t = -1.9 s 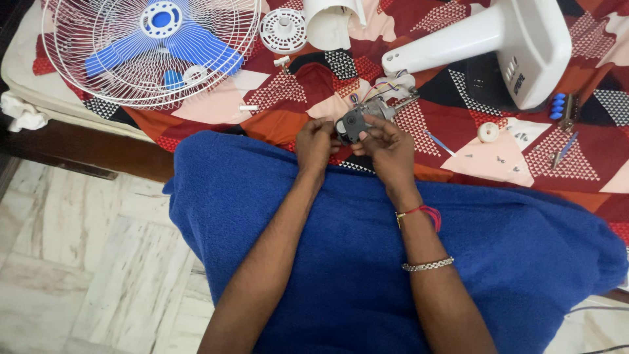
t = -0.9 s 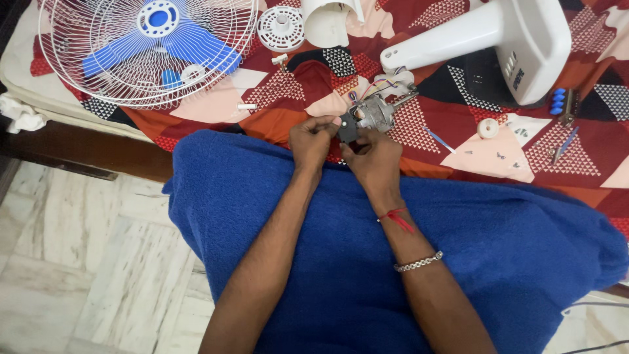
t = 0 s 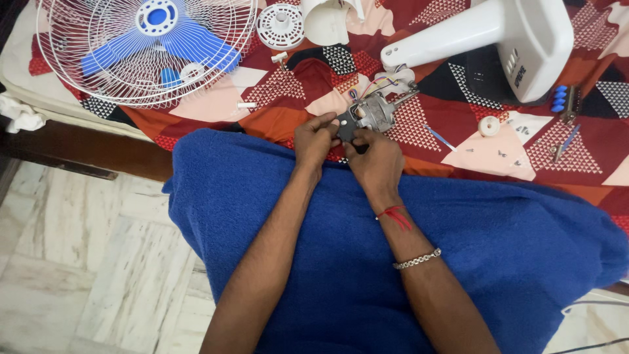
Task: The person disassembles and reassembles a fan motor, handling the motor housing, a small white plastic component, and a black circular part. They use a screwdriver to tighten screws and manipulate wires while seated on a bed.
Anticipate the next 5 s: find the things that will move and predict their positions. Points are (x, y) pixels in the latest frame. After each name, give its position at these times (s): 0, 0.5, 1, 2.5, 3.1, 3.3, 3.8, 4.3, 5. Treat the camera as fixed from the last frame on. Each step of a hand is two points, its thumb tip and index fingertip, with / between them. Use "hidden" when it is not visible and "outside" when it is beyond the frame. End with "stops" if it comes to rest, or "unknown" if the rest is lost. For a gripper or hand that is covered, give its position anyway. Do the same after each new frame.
right hand: (348, 147)/(357, 133) (346, 149)/(354, 141) (349, 147)/(353, 143) (349, 139)/(351, 126) (350, 140)/(351, 124) (349, 137)/(353, 117) (459, 120)/(466, 116) (521, 160)/(521, 144) (497, 156)/(495, 138)

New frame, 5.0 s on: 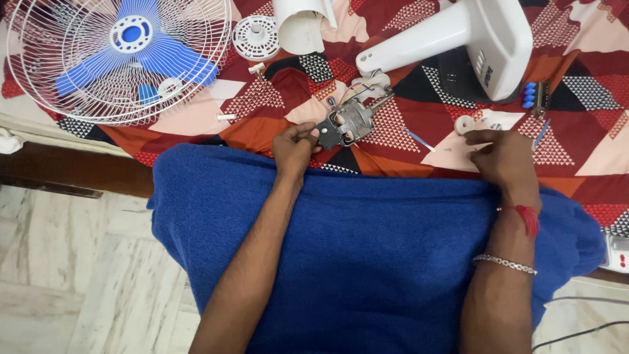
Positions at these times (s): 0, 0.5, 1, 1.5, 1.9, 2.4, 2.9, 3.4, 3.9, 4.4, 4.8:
small metal screw: (448, 149) (411, 149) (374, 148) (337, 147) (337, 147) hidden hidden hidden hidden hidden hidden
right hand: (473, 155)/(470, 138) (453, 150)/(453, 145) (383, 136)/(387, 134) (338, 151)/(339, 142) (340, 150)/(341, 141) (337, 149)/(335, 142) stops

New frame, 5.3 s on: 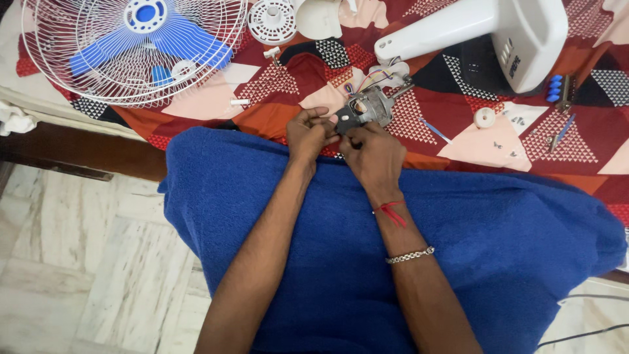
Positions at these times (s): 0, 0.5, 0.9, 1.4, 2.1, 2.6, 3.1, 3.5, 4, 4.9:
right hand: (346, 140)/(349, 132) (347, 137)/(349, 132) (345, 139)/(349, 132) (345, 138)/(350, 133) (341, 152)/(345, 146) (348, 138)/(352, 108) (345, 133)/(364, 104) (344, 134)/(367, 107) (342, 131)/(355, 115) (347, 131)/(351, 121)

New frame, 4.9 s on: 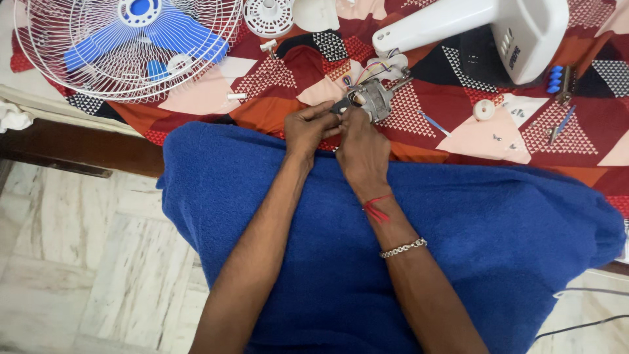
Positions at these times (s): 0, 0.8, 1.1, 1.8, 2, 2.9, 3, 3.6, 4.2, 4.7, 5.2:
small blue screwdriver: (435, 124) (424, 120) (435, 109) (387, 113) (364, 120) (357, 122) (357, 121) hidden hidden hidden hidden
right hand: (345, 127)/(350, 117) (426, 130)/(430, 123) (432, 116)/(440, 110) (390, 107)/(380, 110) (364, 118)/(358, 116) (357, 121)/(353, 121) (358, 121)/(354, 121) (357, 122)/(354, 119) (356, 123)/(352, 117) (356, 125)/(356, 119) (357, 130)/(365, 128)

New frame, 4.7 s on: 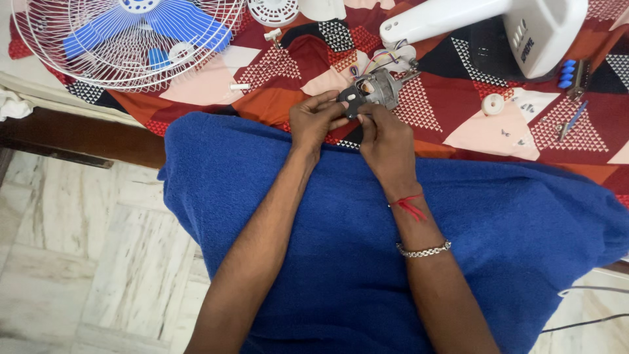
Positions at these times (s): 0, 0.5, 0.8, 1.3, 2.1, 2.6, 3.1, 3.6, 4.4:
grey metal fan motor: (379, 89) (381, 87) (380, 88) (383, 89) (384, 89) (382, 90) (384, 90) (383, 92) (388, 100)
left hand: (343, 105)/(339, 93) (348, 107)/(343, 95) (346, 107)/(341, 95) (350, 108)/(345, 95) (350, 109)/(345, 96) (349, 108)/(342, 96) (348, 108)/(340, 95) (348, 109)/(339, 94) (355, 115)/(344, 93)
right hand: (363, 116)/(362, 111) (364, 122)/(372, 120) (364, 124)/(369, 123) (365, 120)/(377, 119) (367, 136)/(370, 119) (363, 134)/(368, 124) (372, 138)/(369, 125) (363, 130)/(371, 124) (360, 137)/(366, 131)

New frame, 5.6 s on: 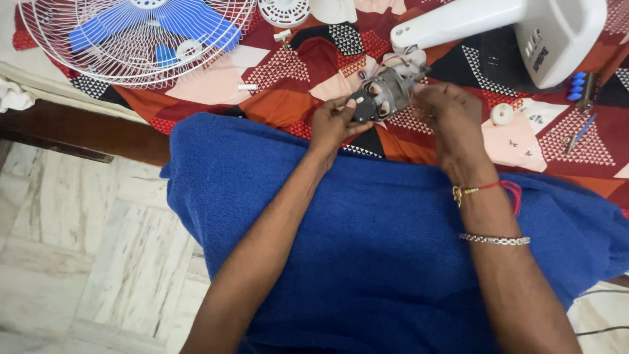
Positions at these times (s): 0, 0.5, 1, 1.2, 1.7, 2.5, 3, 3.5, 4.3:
left hand: (352, 102)/(354, 98) (361, 106)/(361, 103) stops
right hand: (419, 92)/(417, 97) (388, 128)/(391, 123) (387, 136)/(388, 127) (391, 137)/(385, 127) (387, 135)/(385, 124) (385, 134)/(384, 123) (385, 136)/(384, 126) (379, 137)/(386, 134) (374, 135)/(388, 134)

